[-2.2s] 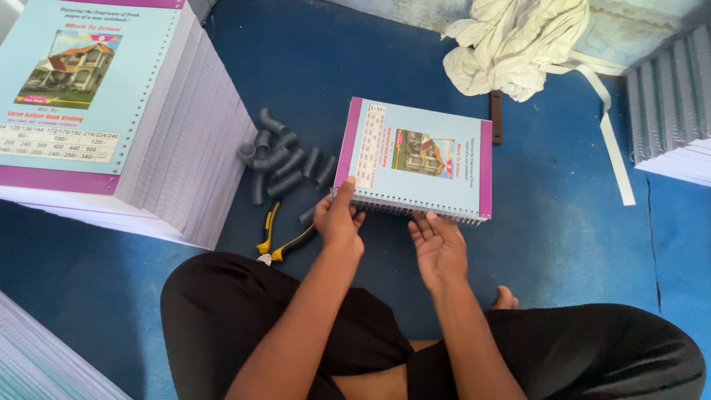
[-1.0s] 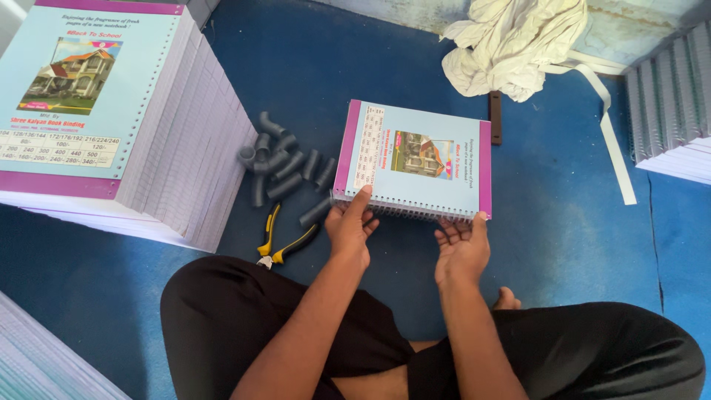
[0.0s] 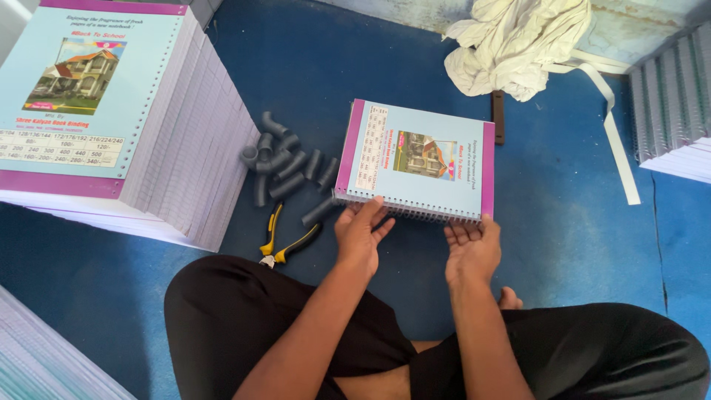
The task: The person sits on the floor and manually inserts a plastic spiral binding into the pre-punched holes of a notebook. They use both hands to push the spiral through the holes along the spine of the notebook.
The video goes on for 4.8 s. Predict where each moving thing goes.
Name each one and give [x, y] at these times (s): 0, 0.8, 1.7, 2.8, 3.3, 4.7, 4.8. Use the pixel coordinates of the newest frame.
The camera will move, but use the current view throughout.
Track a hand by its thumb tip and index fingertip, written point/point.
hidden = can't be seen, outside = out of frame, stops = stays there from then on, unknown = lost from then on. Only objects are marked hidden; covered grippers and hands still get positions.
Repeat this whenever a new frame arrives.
left hand: [379, 199]/[374, 198] [382, 192]/[377, 202] [378, 198]/[373, 203] [363, 185]/[357, 201] [353, 189]/[362, 187] [363, 188]/[363, 201] [364, 188]/[363, 201]
right hand: [491, 213]/[472, 210] [439, 216]/[441, 207] [442, 205]/[427, 204] [444, 208]/[434, 206] [448, 204]/[443, 213] [492, 216]/[468, 212] [493, 213]/[469, 212]

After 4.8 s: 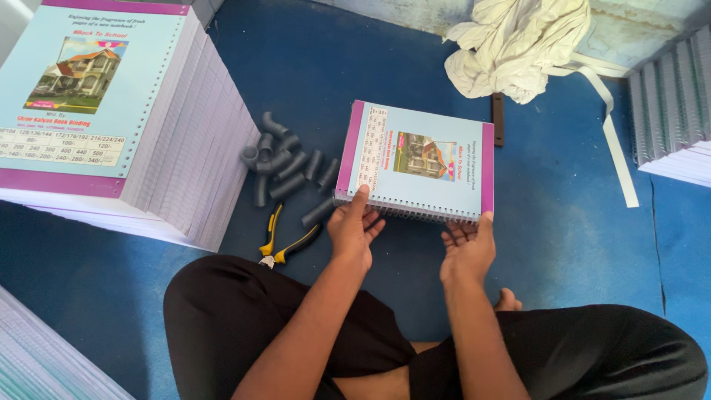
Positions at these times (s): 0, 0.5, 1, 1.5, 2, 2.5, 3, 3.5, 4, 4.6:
left hand: [364, 188]/[363, 202] [363, 188]/[365, 202] [354, 192]/[360, 192] [361, 186]/[357, 201] [381, 201]/[377, 198] [372, 191]/[376, 199] [382, 194]/[373, 204] [360, 197]/[364, 195] [364, 187]/[367, 201] [371, 186]/[374, 197]
right hand: [493, 214]/[469, 213] [496, 217]/[472, 215] [497, 204]/[474, 217] [458, 214]/[453, 210] [465, 203]/[447, 216] [443, 207]/[439, 213] [468, 212]/[451, 208] [480, 206]/[455, 221] [447, 210]/[443, 213] [467, 214]/[455, 210]

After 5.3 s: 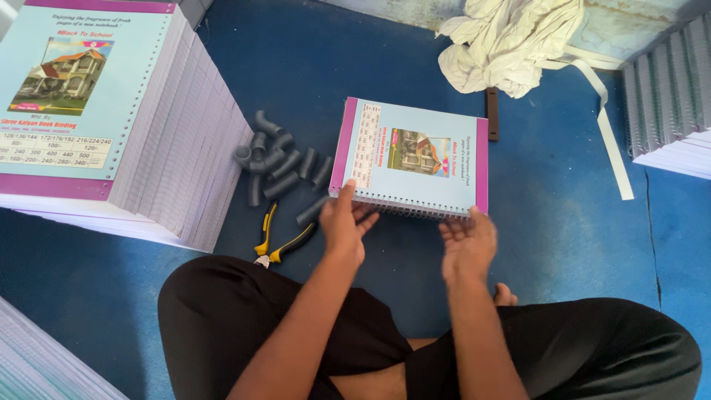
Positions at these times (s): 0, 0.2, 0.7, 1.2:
light blue notebook with purple borders: [410, 156] [412, 156] [421, 143] [441, 166]
clear plastic spiral coil: [404, 209] [406, 208] [423, 175] [453, 128]
left hand: [350, 184]/[352, 189] [346, 184]/[325, 178] [355, 177]/[344, 145] [361, 145]/[341, 109]
right hand: [475, 206]/[474, 206] [472, 214]/[510, 203] [488, 198]/[503, 176] [543, 167]/[560, 146]

